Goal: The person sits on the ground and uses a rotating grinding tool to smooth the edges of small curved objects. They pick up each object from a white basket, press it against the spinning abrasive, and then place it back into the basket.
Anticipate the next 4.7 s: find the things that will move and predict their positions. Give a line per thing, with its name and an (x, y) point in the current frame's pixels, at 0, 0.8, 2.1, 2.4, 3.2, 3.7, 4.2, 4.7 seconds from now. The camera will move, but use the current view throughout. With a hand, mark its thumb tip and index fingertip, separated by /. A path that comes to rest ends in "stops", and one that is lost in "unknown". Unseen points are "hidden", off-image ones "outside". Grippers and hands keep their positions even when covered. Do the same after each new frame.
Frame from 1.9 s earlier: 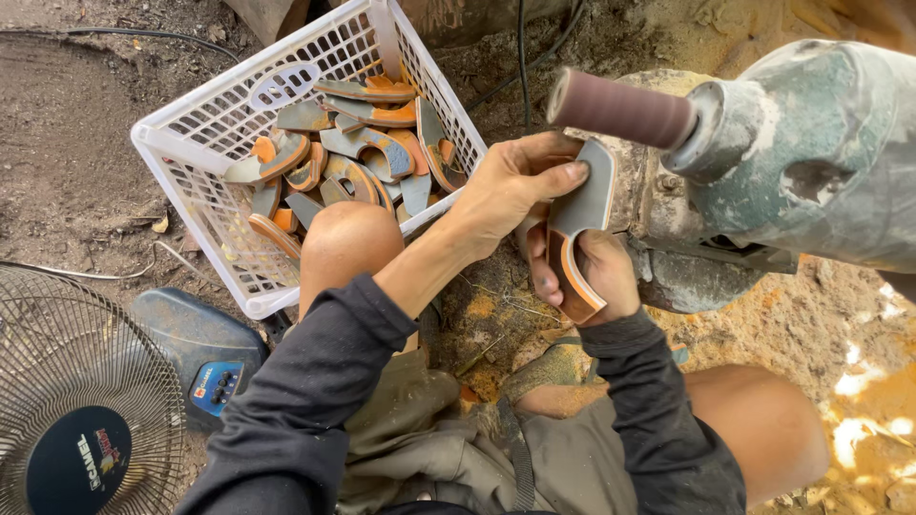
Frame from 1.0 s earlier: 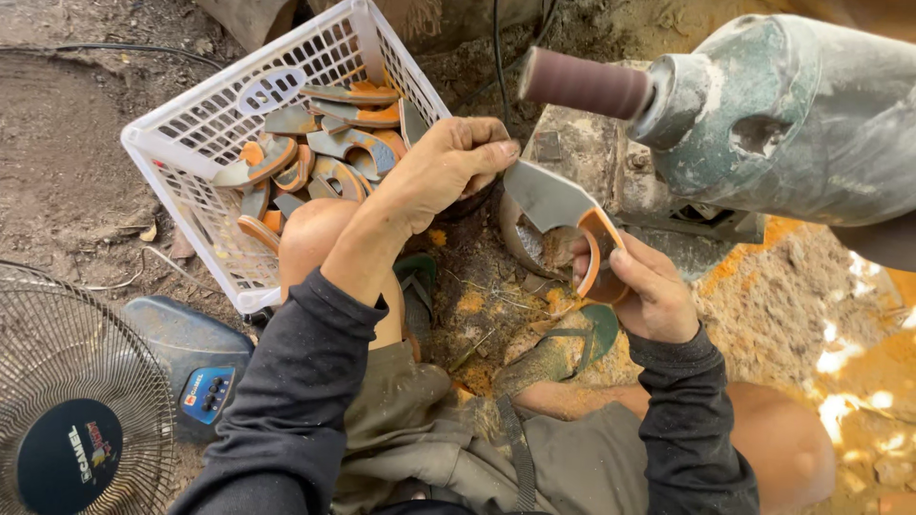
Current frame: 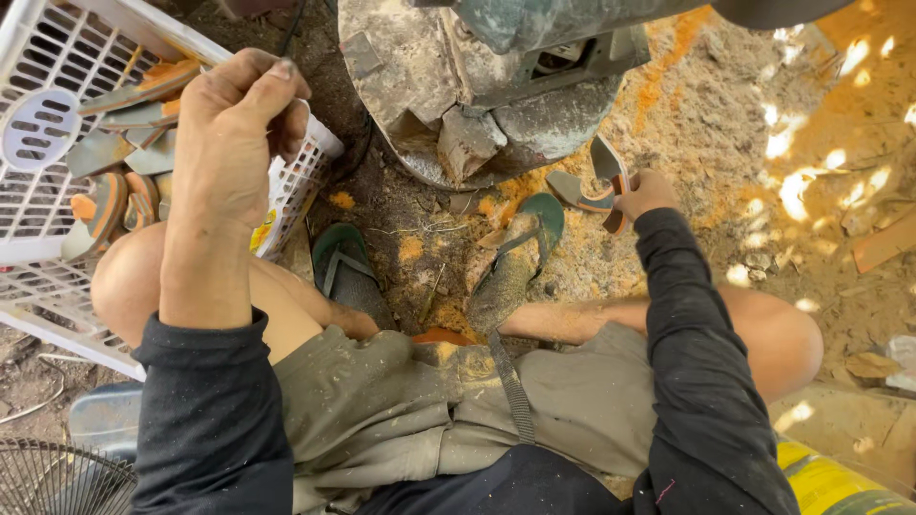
curved grey sole piece with orange layered edge: (614, 177) (586, 209) stops
curved grey sole piece with orange and white striped edge: (240, 129) (288, 125) (388, 128) (384, 137) (382, 111) (388, 105) (384, 102) (370, 47)
left hand: (286, 62)/(302, 94) (269, 137)/(268, 107) (333, 77)/(350, 83) (345, 91)/(376, 68) (348, 67)/(376, 48) (353, 61)/(379, 39) (353, 51)/(382, 49) outside
right hand: (621, 195)/(632, 185) (440, 255)/(437, 240) (370, 196)/(386, 156) (365, 175)/(370, 168) (375, 163)/(390, 156) (383, 156)/(389, 152) (378, 157)/(380, 157) (375, 108)/(373, 98)

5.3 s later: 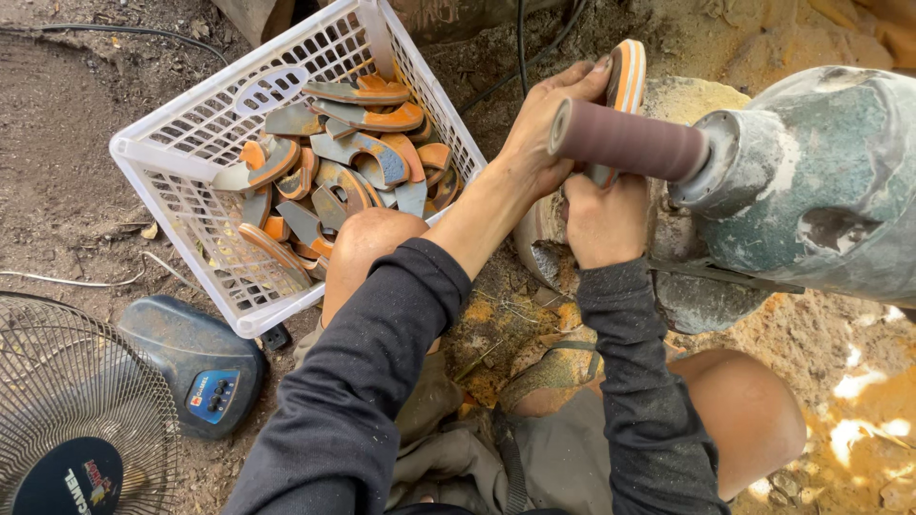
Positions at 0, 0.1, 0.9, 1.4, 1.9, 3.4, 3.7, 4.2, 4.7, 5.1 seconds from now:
curved grey sole piece with orange and white striped edge: (618, 100) (615, 114) (588, 221) (591, 229) (583, 219) (595, 165) (582, 205) (579, 221) (577, 235) (574, 227)
left hand: (603, 67)/(618, 69) (602, 79)/(615, 83) (584, 170)/(603, 163) (590, 204)/(613, 188) (599, 183)/(610, 175) (591, 79)/(607, 84) (583, 138)/(600, 137) (589, 161)/(608, 158) (590, 198)/(600, 180) (581, 174)/(588, 173)
right hand: (579, 174)/(586, 169) (575, 193)/(576, 191) (548, 248)/(550, 251) (530, 246)/(535, 246) (496, 232)/(505, 205) (556, 197)/(545, 210) (533, 225)/(522, 230) (505, 240)/(501, 224) (479, 244)/(490, 205) (479, 234)/(470, 219)

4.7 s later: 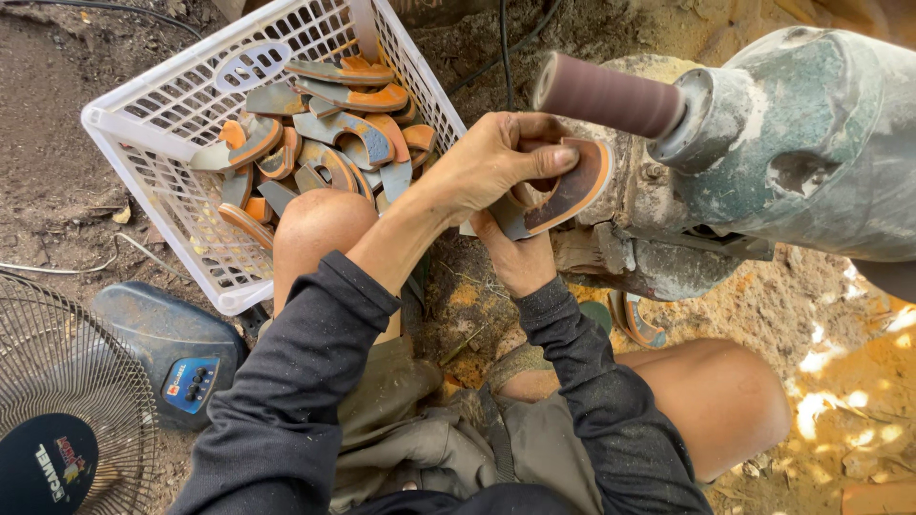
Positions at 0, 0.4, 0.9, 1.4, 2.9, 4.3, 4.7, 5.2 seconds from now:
curved grey sole piece with orange and white striped edge: (560, 193) (556, 184) (566, 147) (572, 117) (582, 204) (590, 132) (598, 91) (591, 169)
left hand: (572, 156)/(580, 143) (563, 134)/(569, 136) (556, 68)/(574, 71) (564, 31)/(575, 53) (558, 158)/(586, 127) (569, 48)/(575, 32) (585, 10)/(607, 13) (575, 100)/(589, 90)
right hand: (467, 202)/(477, 168) (467, 189)/(458, 178) (514, 172)/(505, 173) (534, 139)/(524, 137) (604, 233)/(586, 219) (613, 141)/(583, 142) (612, 132)/(597, 134) (617, 175)/(592, 195)

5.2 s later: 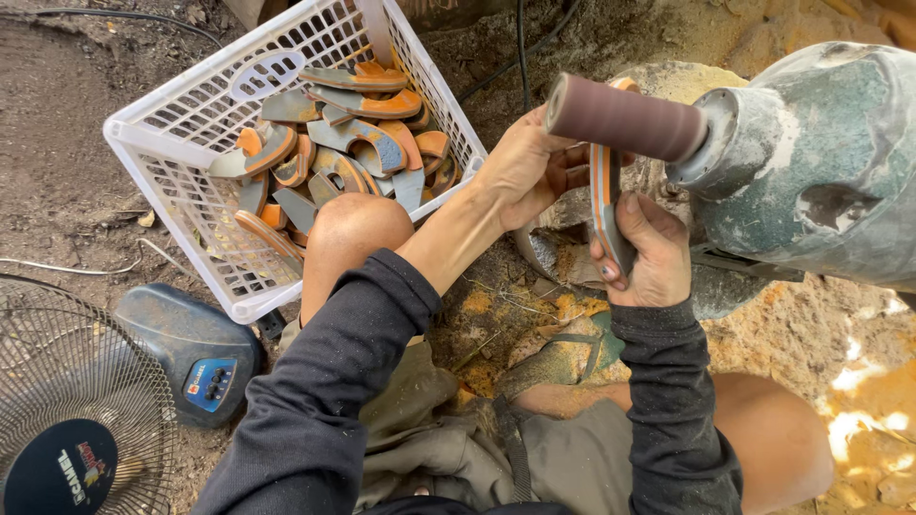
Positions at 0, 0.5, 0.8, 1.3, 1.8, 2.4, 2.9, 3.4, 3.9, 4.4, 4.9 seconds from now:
curved grey sole piece with orange and white striped edge: (607, 189) (603, 218) (604, 229) (595, 186) (615, 96) (602, 203) (605, 219) (603, 230) (577, 226) (581, 208) (582, 199)
left hand: (590, 118)/(606, 106) (577, 173)/(608, 142) (574, 201)/(611, 164) (580, 111)/(588, 90) (597, 27)/(617, 25) (589, 143)/(604, 117) (587, 190)/(616, 145) (606, 224)/(614, 183) (580, 156)/(610, 150) (592, 129)/(605, 148) (595, 126)/(607, 136)
right hand: (633, 197)/(608, 216) (636, 234)/(615, 231) (629, 253)/(613, 245) (611, 183)/(581, 204) (617, 136)/(596, 147) (625, 213)/(589, 230) (624, 241)/(594, 249) (633, 266)/(621, 215) (614, 199)/(563, 221) (628, 162)/(574, 191) (630, 153)/(581, 185)

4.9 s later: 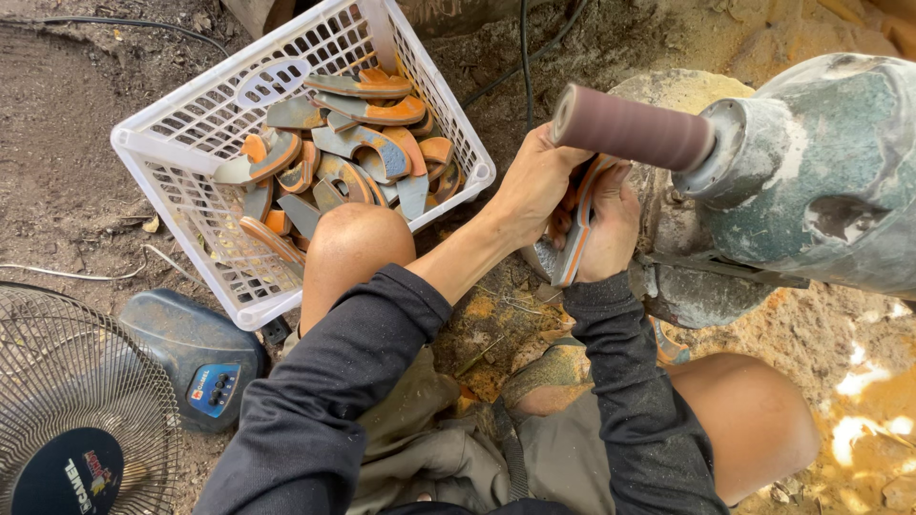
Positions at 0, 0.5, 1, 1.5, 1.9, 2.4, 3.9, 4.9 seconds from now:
curved grey sole piece with orange and white striped edge: (582, 212) (587, 245) (586, 224) (592, 234) (589, 161) (648, 103) (612, 173) (601, 201)
left hand: (595, 139)/(608, 148) (594, 182)/(621, 186) (596, 144)/(613, 164) (591, 167)/(613, 170) (573, 142)/(589, 129) (598, 113)/(611, 111) (581, 141)/(595, 135) (568, 164)/(580, 167)
right hand: (630, 168)/(581, 197) (624, 227)/(572, 232) (635, 178)/(573, 204) (633, 207)/(573, 219) (545, 215)/(551, 221) (574, 178)/(573, 194) (593, 213)/(620, 203) (614, 238)/(609, 225)

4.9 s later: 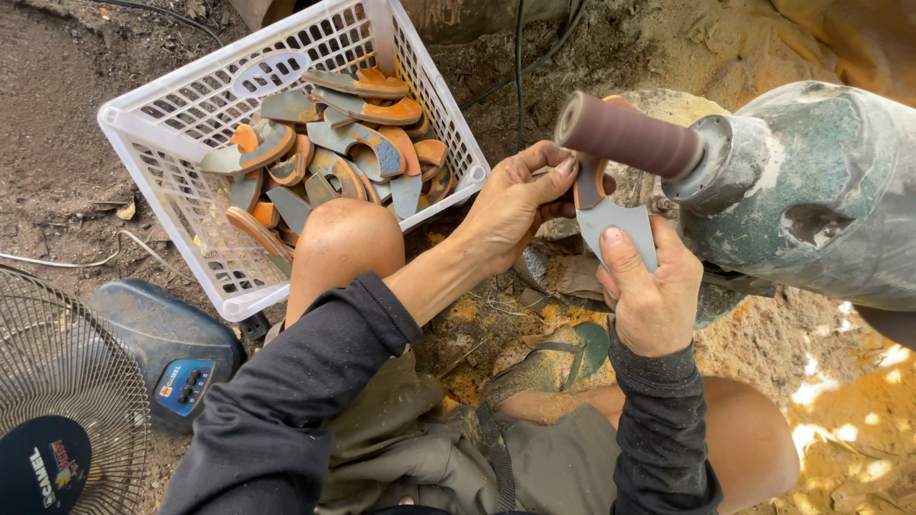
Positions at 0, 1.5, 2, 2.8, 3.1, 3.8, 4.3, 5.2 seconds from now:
curved grey sole piece with orange and white striped edge: (601, 197) (635, 146) (600, 181) (587, 201) (626, 147) (591, 214) (598, 192) (598, 205)
left hand: (571, 161)/(581, 165) (602, 118)/(614, 108) (574, 150)/(594, 141) (555, 171)/(579, 165) (590, 136)/(602, 129) (569, 192)/(582, 187) (599, 81)/(622, 104) (606, 97)/(631, 122)
right hand: (613, 231)/(607, 220) (611, 189)/(623, 165) (609, 223)/(606, 212) (599, 234)/(598, 236) (610, 191)/(628, 187) (598, 250)/(615, 260) (629, 220)/(585, 200) (612, 224)/(580, 209)

